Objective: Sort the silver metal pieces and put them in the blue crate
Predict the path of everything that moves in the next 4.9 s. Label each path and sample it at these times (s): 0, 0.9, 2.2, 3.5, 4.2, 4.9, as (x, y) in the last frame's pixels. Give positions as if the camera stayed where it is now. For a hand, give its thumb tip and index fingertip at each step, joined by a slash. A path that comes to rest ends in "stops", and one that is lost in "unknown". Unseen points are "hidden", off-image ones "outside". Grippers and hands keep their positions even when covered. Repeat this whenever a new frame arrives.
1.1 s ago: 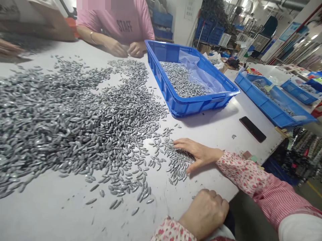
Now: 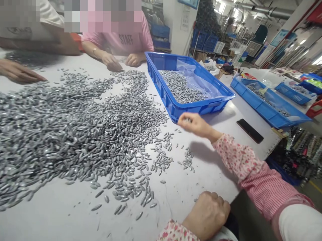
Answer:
left hand: (224, 209)/(222, 213) (226, 210)/(222, 214) (226, 209)/(222, 213) (194, 164)/(194, 167) (195, 167)/(196, 171) (196, 165)/(197, 170)
right hand: (176, 123)/(179, 126) (193, 180)/(182, 155) (165, 152)/(167, 151) (193, 157)/(194, 160) (194, 162)/(194, 164) (195, 160)/(195, 162)

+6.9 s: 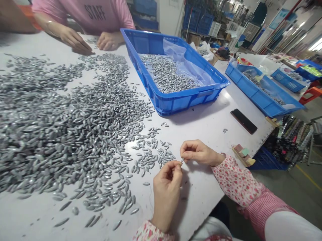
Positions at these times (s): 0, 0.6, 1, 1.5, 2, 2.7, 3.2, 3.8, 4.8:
small silver metal piece: (181, 163) (182, 163) (182, 164) (181, 165) (179, 162) (177, 161) (176, 161) (175, 157) (177, 160)
left hand: (180, 164)/(182, 167) (181, 162)/(183, 168) (181, 164)/(183, 171) (180, 165)/(181, 171) (179, 162)/(180, 166) (177, 161)/(177, 162) (177, 162)/(178, 164) (175, 161)/(176, 160) (179, 160)/(180, 164)
right hand: (181, 157)/(183, 158) (181, 159)/(182, 160) (181, 162)/(182, 163) (180, 163)/(181, 164) (182, 158)/(182, 158) (178, 164)/(179, 160) (178, 166)/(176, 163) (176, 161)/(179, 155) (177, 160)/(177, 161)

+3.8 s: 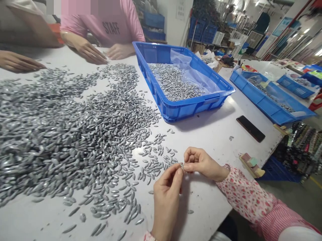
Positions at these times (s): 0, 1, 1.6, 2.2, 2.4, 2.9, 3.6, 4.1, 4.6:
right hand: (183, 169)/(185, 162) (184, 168)/(184, 169) (185, 168)/(186, 169) (185, 167)/(185, 168) (186, 168)/(185, 169) (185, 163)/(185, 165) (184, 167)/(185, 169) (184, 169)/(185, 169) (182, 169)/(182, 167)

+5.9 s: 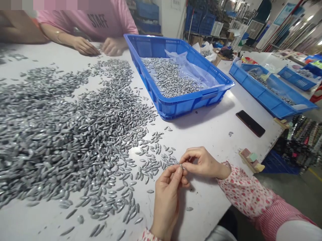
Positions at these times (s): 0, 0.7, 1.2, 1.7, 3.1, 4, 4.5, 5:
left hand: (185, 167)/(184, 170) (179, 167)/(178, 168) (178, 166)/(180, 171) (177, 169)/(178, 172) (173, 169)/(175, 174) (177, 170)/(178, 175) (177, 170)/(179, 175) (172, 167)/(174, 172)
right hand: (182, 166)/(180, 166) (182, 167)/(182, 168) (181, 167)/(181, 167) (182, 168)/(181, 170) (185, 170)/(185, 170) (182, 168)/(182, 171) (183, 168)/(184, 171) (183, 164)/(181, 167)

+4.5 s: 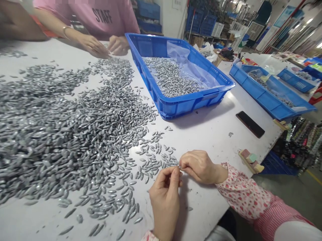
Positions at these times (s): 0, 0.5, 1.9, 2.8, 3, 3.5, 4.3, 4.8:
left hand: (178, 170)/(179, 175) (173, 167)/(174, 172) (184, 170)/(181, 171) (181, 166)/(178, 166) (182, 168)/(179, 167) (183, 170)/(180, 169) stops
right hand: (183, 168)/(184, 171) (184, 163)/(182, 167) (184, 168)/(185, 168) (182, 162)/(181, 165) (181, 165)/(180, 166) (183, 167)/(183, 168) (187, 155)/(188, 163) (184, 163)/(180, 164)

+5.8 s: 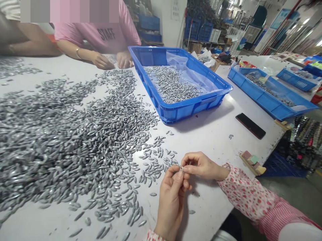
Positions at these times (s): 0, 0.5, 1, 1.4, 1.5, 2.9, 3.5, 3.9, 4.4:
small silver metal piece: (182, 168) (195, 113) hidden hidden hidden hidden hidden hidden hidden
small batch of silver metal pieces: hidden hidden hidden (122, 172) (116, 172) (160, 166) (159, 170) (169, 174) (173, 169)
left hand: (185, 171)/(179, 169) (199, 177)/(195, 178) (233, 240)/(227, 224) outside/(231, 240) outside/(232, 240) (219, 209)/(215, 210) (218, 209)/(215, 211) stops
right hand: (181, 170)/(182, 169) (191, 98)/(194, 100) (163, 154)/(163, 153) (124, 193)/(112, 171) (117, 192)/(105, 168) (175, 162)/(176, 166) (164, 184)/(154, 172) (170, 165)/(168, 168) (177, 168)/(170, 163)

